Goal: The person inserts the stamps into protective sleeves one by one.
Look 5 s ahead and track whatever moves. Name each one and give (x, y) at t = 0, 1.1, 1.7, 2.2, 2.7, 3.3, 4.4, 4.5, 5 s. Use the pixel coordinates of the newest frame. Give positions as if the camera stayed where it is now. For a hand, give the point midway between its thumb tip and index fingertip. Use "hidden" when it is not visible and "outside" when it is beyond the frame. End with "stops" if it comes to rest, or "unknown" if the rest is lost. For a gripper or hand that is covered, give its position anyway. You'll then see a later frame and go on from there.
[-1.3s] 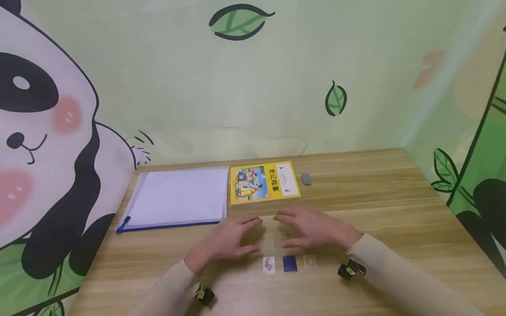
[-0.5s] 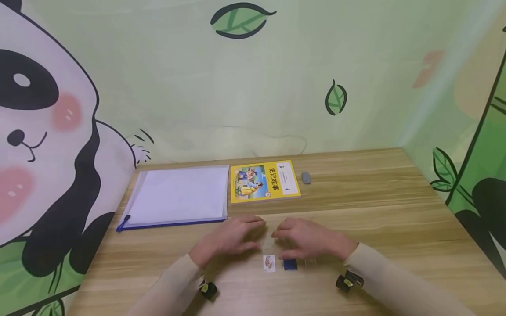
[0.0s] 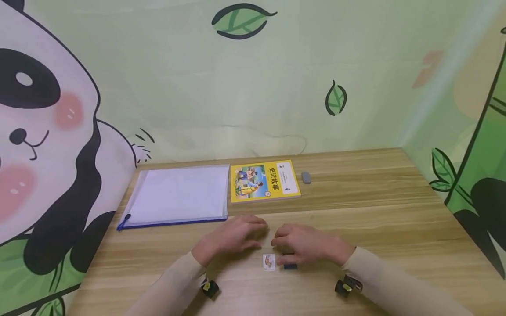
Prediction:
white picture stamp: (269, 262) (269, 262) (269, 262) (269, 263) (268, 263) (267, 264) (265, 257) (265, 255) (268, 248)
clear plastic sleeve: (268, 238) (268, 238) (268, 238) (268, 238) (268, 238) (268, 238) (264, 235) (264, 235) (258, 221)
left hand: (261, 230) (263, 231) (265, 230) (263, 231) (261, 231) (260, 232) (258, 227) (258, 225) (257, 213)
right hand: (270, 246) (267, 252) (267, 254) (265, 254) (264, 257) (264, 258) (261, 248) (261, 246) (261, 240)

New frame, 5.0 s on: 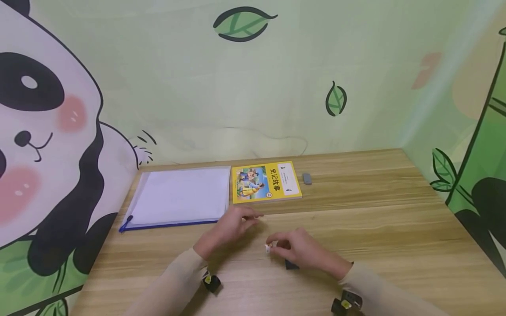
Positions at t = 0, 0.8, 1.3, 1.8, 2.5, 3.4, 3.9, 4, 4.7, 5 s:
white picture stamp: (270, 248) (273, 237) (276, 233) (280, 220) (285, 209) (287, 205) (284, 202) (283, 203) (279, 202) (278, 203)
clear plastic sleeve: (260, 221) (255, 212) (256, 211) (260, 207) (267, 212) stops
left hand: (258, 214) (258, 205) (259, 209) (261, 207) (264, 207) (265, 208) stops
right hand: (263, 241) (268, 230) (271, 229) (276, 216) (280, 205) (282, 201) (281, 200) (281, 200) (276, 199) (275, 200)

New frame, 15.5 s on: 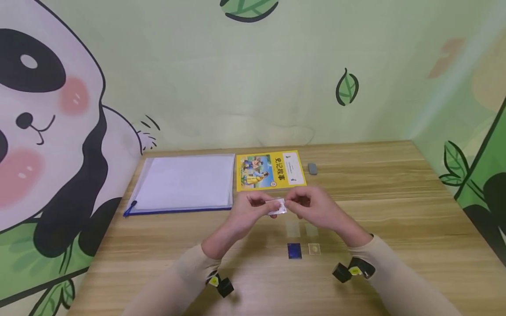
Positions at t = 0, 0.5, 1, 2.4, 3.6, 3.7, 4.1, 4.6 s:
white picture stamp: (278, 206) (279, 207) (277, 207) (275, 209) (280, 208) (279, 209) (278, 212) (276, 218)
clear plastic sleeve: (277, 206) (277, 208) (275, 208) (273, 209) (280, 209) (279, 209) (278, 212) (276, 217)
left hand: (275, 200) (275, 200) (274, 200) (276, 201) (273, 205) (272, 207) (270, 214) (268, 217)

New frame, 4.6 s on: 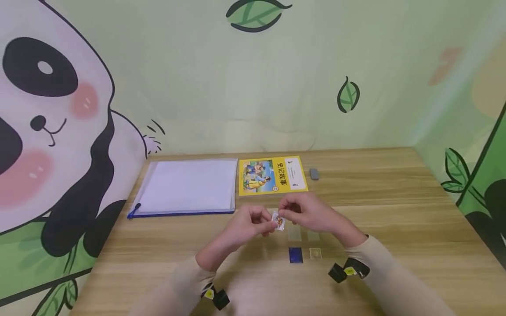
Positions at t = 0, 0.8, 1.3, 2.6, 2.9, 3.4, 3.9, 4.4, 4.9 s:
white picture stamp: (278, 221) (276, 235) (276, 242) (275, 252) stops
clear plastic sleeve: (278, 220) (276, 234) (276, 241) (275, 251) stops
left hand: (271, 220) (271, 234) (269, 239) (266, 245) (266, 245) (267, 247) (264, 236) (272, 230) (278, 227)
right hand: (274, 210) (271, 224) (272, 229) (271, 238) (271, 239) (273, 237) (281, 237) (285, 242) (286, 246)

